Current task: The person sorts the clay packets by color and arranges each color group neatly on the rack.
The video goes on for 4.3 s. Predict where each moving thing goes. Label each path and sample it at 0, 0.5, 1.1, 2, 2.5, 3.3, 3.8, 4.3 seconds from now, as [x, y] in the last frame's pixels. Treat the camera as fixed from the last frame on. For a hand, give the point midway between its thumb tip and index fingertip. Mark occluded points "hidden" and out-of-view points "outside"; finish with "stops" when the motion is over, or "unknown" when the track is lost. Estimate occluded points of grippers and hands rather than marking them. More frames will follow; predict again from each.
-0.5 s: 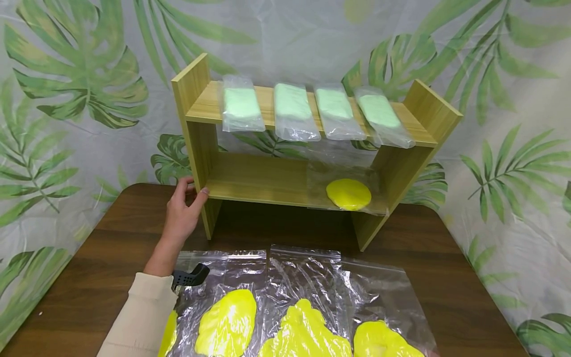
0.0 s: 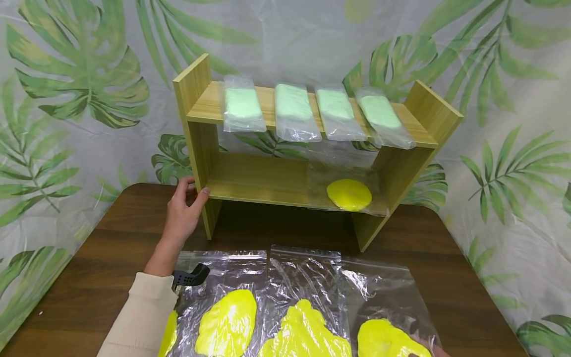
bagged irregular yellow clay: hidden hidden [401, 290] [370, 237] [349, 201] [342, 220] [329, 198] [331, 189]

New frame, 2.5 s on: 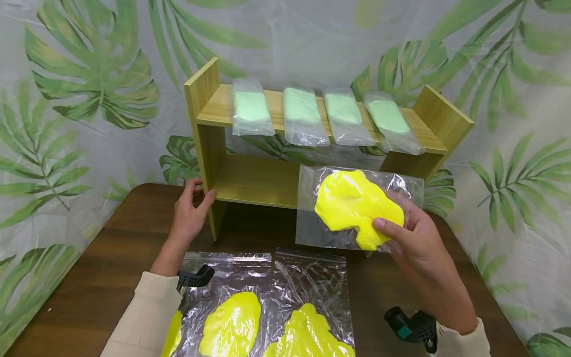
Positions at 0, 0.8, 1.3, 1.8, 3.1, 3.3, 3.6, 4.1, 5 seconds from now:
bagged irregular yellow clay: [356, 205] [348, 224] [337, 202] [338, 193] [328, 191] stops
right hand: [377, 206] [366, 232] [360, 210] [365, 191] [344, 201] [345, 203] [357, 214] [360, 257] [353, 323]

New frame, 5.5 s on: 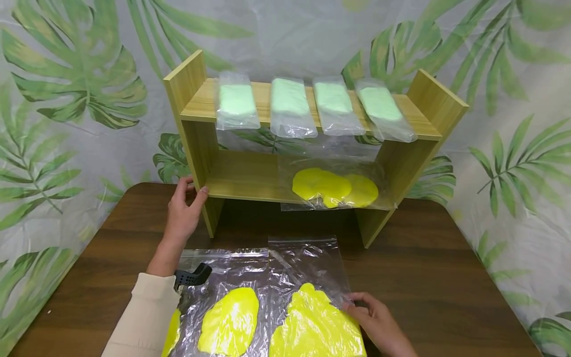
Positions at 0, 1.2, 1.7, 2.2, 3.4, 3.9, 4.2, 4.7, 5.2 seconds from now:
bagged large triangular yellow clay: [313, 324] [313, 283] [314, 277] [339, 235] [313, 208] [307, 193] [305, 189] [301, 188] [300, 188]
right hand: [347, 301] [334, 265] [346, 255] [380, 237] [336, 219] [333, 203] [335, 204] [328, 215] [314, 232]

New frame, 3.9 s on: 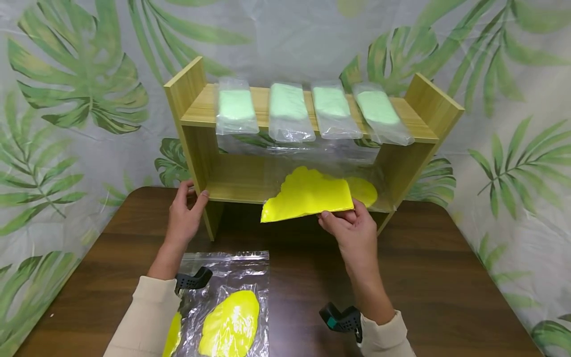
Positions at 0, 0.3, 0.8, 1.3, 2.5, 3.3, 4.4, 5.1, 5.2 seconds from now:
bagged large triangular yellow clay: [306, 195] [305, 192] [300, 191] [294, 192] stops
bagged oval yellow clay: [230, 323] [230, 323] [230, 323] [230, 323] [230, 323] [229, 326] [249, 314] [256, 307] [257, 307]
right hand: [332, 206] [334, 206] [327, 218] [314, 235] [273, 293] [272, 306] [275, 289] stops

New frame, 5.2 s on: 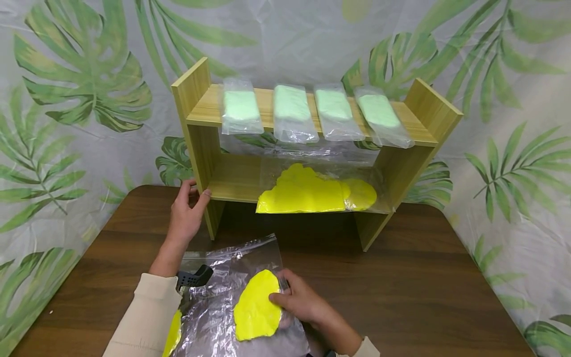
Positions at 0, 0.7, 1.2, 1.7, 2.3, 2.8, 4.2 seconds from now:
bagged oval yellow clay: [258, 305] [267, 296] [274, 292] [275, 251] [278, 191] [270, 189] [258, 183]
right hand: [274, 286] [284, 275] [294, 266] [301, 232] [304, 180] [296, 175] [272, 185]

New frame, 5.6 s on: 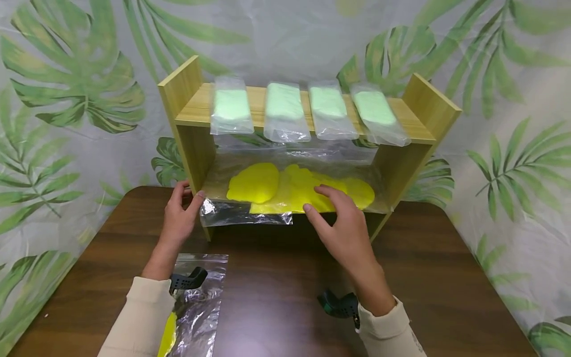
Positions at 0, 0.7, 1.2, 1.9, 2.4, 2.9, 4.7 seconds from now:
bagged round yellow clay: [168, 335] [168, 335] [168, 335] [168, 335] [168, 335] [168, 335] [149, 333]
left hand: [205, 188] [205, 189] [205, 189] [204, 188] [205, 189] [201, 202] [138, 327]
right hand: [313, 197] [381, 194] [401, 192] [394, 194] stops

